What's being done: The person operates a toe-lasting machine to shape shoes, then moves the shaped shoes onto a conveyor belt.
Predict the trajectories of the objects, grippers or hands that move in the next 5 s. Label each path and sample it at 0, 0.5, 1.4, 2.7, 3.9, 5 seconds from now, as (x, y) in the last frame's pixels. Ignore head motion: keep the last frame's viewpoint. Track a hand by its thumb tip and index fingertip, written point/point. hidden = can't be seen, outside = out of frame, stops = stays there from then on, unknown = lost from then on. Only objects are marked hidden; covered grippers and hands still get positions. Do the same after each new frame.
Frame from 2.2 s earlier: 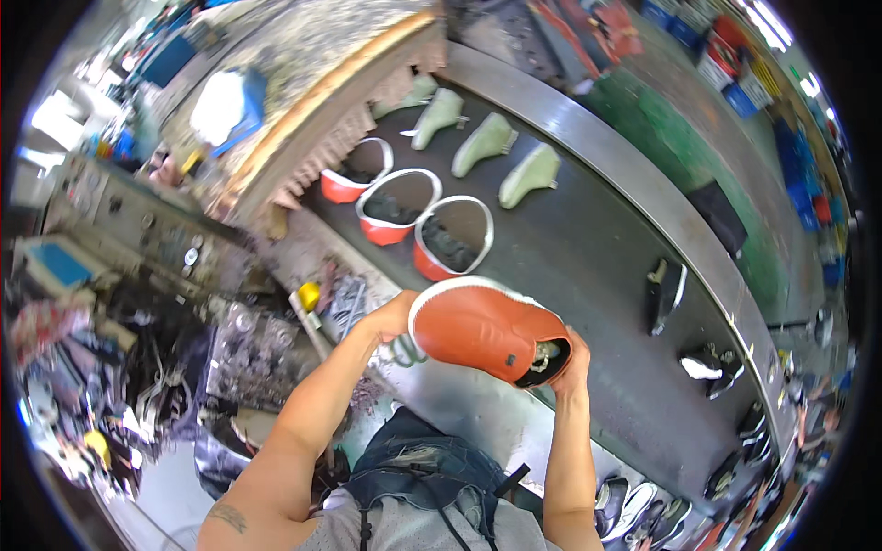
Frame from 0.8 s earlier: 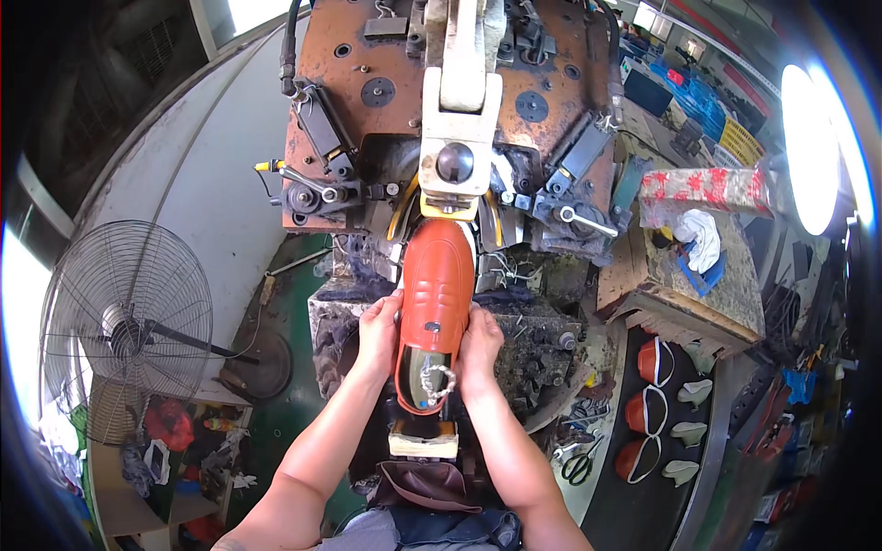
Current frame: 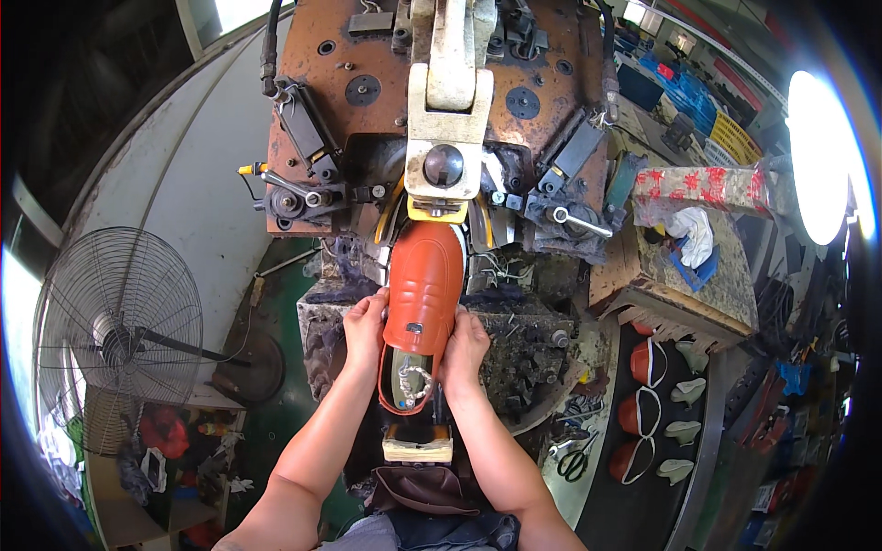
red-brown leather shoe on a last: (422, 311) (423, 308) (384, 491) stops
black shoe with white sole: hidden hidden (357, 444) (674, 531) (683, 550) (683, 550)
red-brown leather shoe upper: (631, 460) (631, 460) (631, 460) (631, 460) (629, 494) (530, 397)
pale green shoe last: (675, 471) (675, 471) (675, 471) (675, 471) (625, 528) (547, 466)
left hand: (379, 290)/(387, 299) (384, 293)/(390, 302) (361, 458)/(356, 431) (663, 526)/(664, 515) (628, 470)/(627, 466) (511, 291)/(522, 320)
right hand: (459, 310)/(449, 310) (460, 307)/(451, 316) (475, 359)/(464, 374) (606, 535)/(608, 536) (635, 523)/(633, 515) (556, 375)/(553, 386)

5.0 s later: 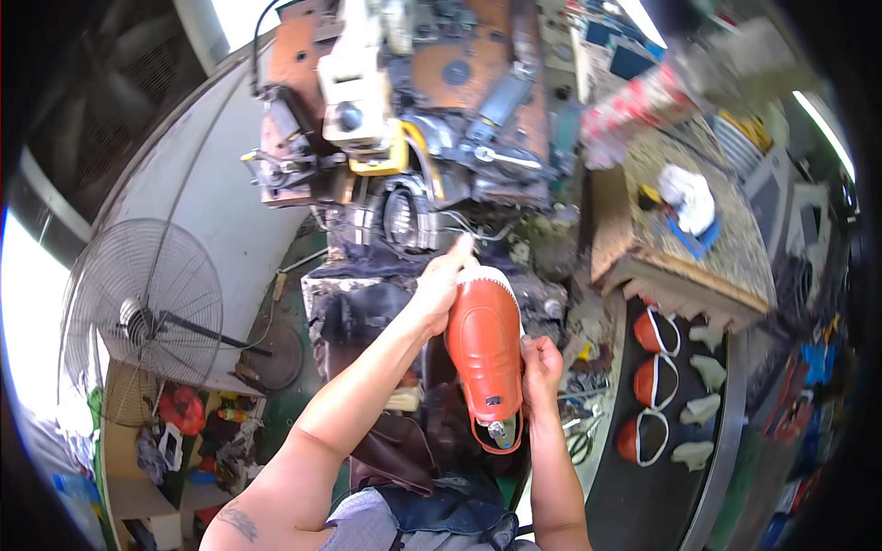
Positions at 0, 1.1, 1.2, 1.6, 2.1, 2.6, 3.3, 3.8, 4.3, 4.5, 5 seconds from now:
red-brown leather shoe on a last: (345, 445) (345, 445) (345, 445) (345, 445) (345, 445) (356, 443) (382, 437) (592, 454) (662, 514) stops
red-brown leather shoe upper: (485, 351) (392, 259) (391, 258) (390, 259) (389, 267) stops
red-brown leather shoe upper: (642, 438) (642, 438) (642, 438) (642, 438) (642, 438) (642, 438) (642, 438) (642, 438) (642, 438) (648, 465) (655, 499)
pale green shoe last: (500, 431) (385, 325) (384, 324) (385, 324) (380, 321) (380, 321) (380, 321) (380, 321) hidden hidden hidden
pale green shoe last: (692, 455) (692, 455) (692, 455) (692, 455) (692, 455) (692, 455) (692, 455) (692, 455) (692, 455) (692, 455) (682, 472)
left hand: (461, 239)/(474, 269) (362, 256)/(372, 256) (361, 257)/(371, 257) (360, 260)/(367, 268) (362, 276)/(370, 291) (362, 446)/(364, 443) (393, 366)/(433, 326) (643, 470)/(655, 445) (677, 507)/(683, 496) (673, 491)/(672, 487) (667, 464)/(668, 457)
right hand: (525, 337)/(522, 349) (433, 258)/(425, 271) (433, 260)/(425, 272) (433, 263)/(427, 275) (474, 286)/(463, 294) (472, 320)/(463, 331) (417, 483)/(408, 412) (546, 462)/(596, 437) (614, 506)/(620, 507) (627, 472)/(629, 468) (647, 506)/(645, 505)

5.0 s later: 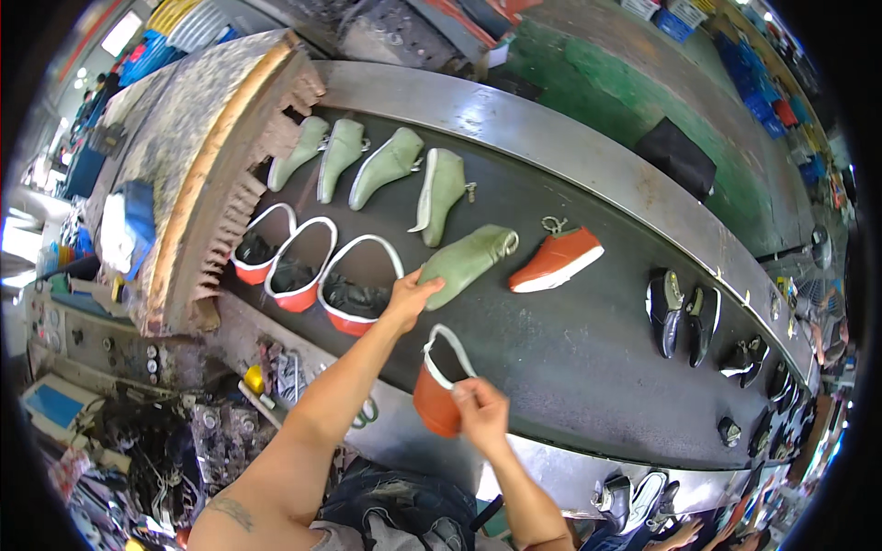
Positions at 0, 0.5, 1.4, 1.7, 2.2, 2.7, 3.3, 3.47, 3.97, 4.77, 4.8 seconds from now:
red-brown leather shoe upper: outside outside outside outside outside outside outside outside outside (321, 447) (341, 432)
red-brown leather shoe upper: (444, 386) (343, 398) (203, 508) (191, 539) (185, 544) (183, 546) outside stops
pale green shoe last: (466, 263) (394, 437) (238, 548) outside outside outside outside outside outside hidden hidden
left hand: (441, 284)/(439, 268) (254, 398)/(270, 395) (218, 522)/(198, 512) outside/(198, 540) (192, 547)/(195, 548) (193, 547)/(195, 542) (232, 535)/(236, 531) (283, 536)/(279, 530) outside (296, 459)/(289, 428) (320, 437)/(313, 406)
right hand: (454, 394)/(453, 394) (423, 391)/(409, 387) (188, 492)/(195, 499) (183, 517)/(189, 524) (185, 520)/(189, 526) (189, 519)/(191, 526) (203, 500)/(211, 508) (209, 499)/(218, 508) (206, 537)/(218, 542) (340, 475)/(344, 432) (355, 461)/(366, 419)

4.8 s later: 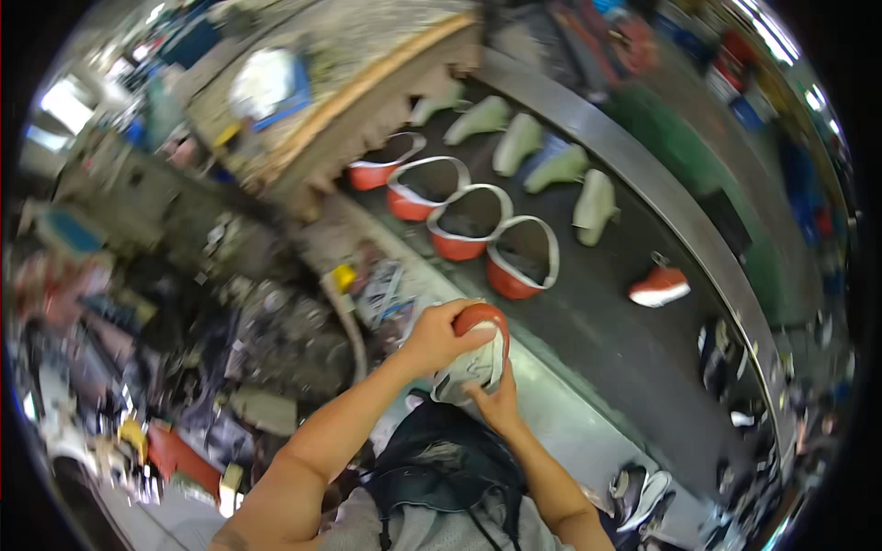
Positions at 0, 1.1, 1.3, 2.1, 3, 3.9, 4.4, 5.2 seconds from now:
red-brown leather shoe upper: (473, 351) (655, 266) stops
red-brown leather shoe upper: (182, 459) (182, 459) (182, 459) (182, 459) (182, 459) (182, 459) (182, 459) (321, 516)
red-brown leather shoe upper: (522, 258) (552, 318) (526, 299) (278, 374) (188, 411) (184, 415) (184, 418) (186, 431)
pale green shoe last: (594, 207) (565, 250) (582, 317) (298, 433) (202, 461) (197, 465) (195, 467) (189, 464)
left hand: (485, 338)/(482, 311) (525, 261)/(528, 247) (487, 284)/(497, 273) (189, 342)/(204, 359) (182, 433)/(191, 434) (184, 432)/(191, 432) (186, 434)/(195, 436) (330, 520)/(326, 516)
right hand: (465, 386)/(492, 349) (607, 301)/(605, 306) (592, 295)/(582, 294) (280, 340)/(287, 356) (184, 391)/(188, 406) (190, 392)/(195, 406) (191, 390)/(198, 403) outside/(162, 549)

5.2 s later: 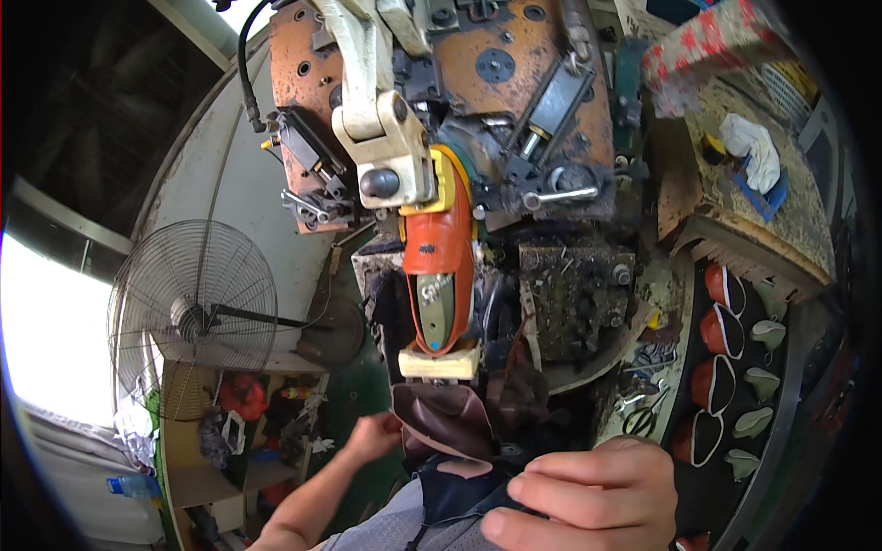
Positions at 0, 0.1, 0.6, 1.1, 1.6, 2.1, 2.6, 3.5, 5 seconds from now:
red-brown leather shoe upper: (397, 430) (376, 426) (653, 422) (711, 494) (716, 522) stops
red-brown leather shoe upper: (697, 438) (697, 438) (697, 438) (697, 438) (672, 478) (703, 470) (664, 390) (473, 256) (465, 247)
pale green shoe last: (741, 463) (741, 463) (741, 463) (741, 463) (747, 461) (708, 508) (651, 454) (492, 341) (459, 320)
left hand: (397, 438)/(394, 427) (367, 433)/(355, 411) (671, 374)/(663, 351) (724, 490)/(727, 476) (723, 460)/(736, 443) (713, 437)/(717, 431) (705, 323)/(692, 331) (420, 257)/(434, 258) (416, 262)/(422, 276)
right hand: outside (502, 543)/outside (573, 452)/(600, 388) (666, 494)/(670, 497) (656, 478)/(654, 480) (710, 512)/(709, 504) (680, 414)/(668, 409) (512, 240)/(500, 247) (508, 252)/(496, 265)

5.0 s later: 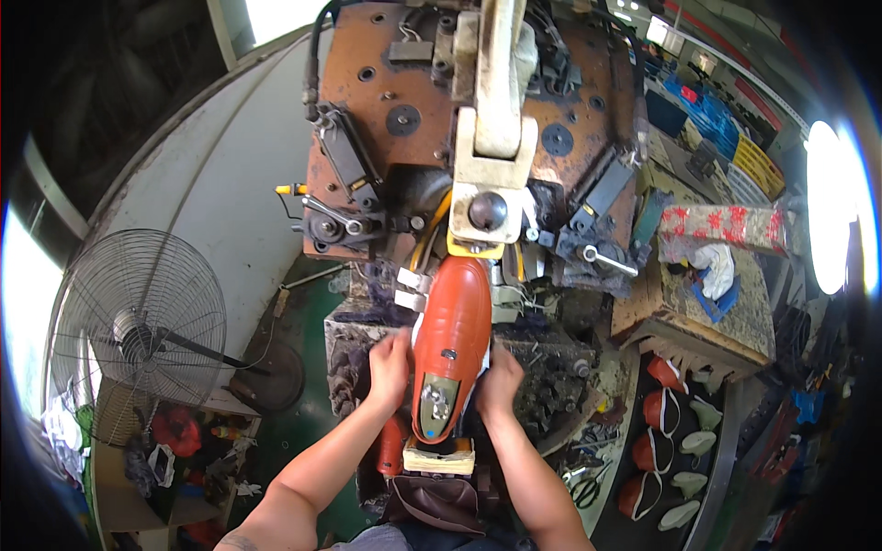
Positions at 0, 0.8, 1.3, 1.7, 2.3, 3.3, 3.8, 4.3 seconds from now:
red-brown leather shoe upper: (390, 448) (361, 512) (623, 484) (645, 532) outside outside outside hidden
red-brown leather shoe upper: (638, 495) (638, 495) (638, 495) (638, 495) (610, 535) (615, 470) (590, 431) (470, 347)
pale green shoe last: (678, 515) (678, 515) (678, 515) (678, 515) (683, 514) (618, 515) (583, 492) (489, 432)
left hand: (403, 342)/(406, 356) (375, 472)/(351, 437) (644, 482)/(646, 455) (661, 531)/(667, 519) (655, 528)/(670, 509) (651, 430)/(645, 432) (625, 362)/(608, 375) (411, 314)/(434, 323)
right hand: (494, 349)/(481, 359) (490, 423)/(482, 432) (575, 510)/(600, 471) (603, 545)/(610, 549) (598, 527)/(602, 525) (609, 515)/(607, 503) (609, 430)/(597, 437) (510, 344)/(498, 356)

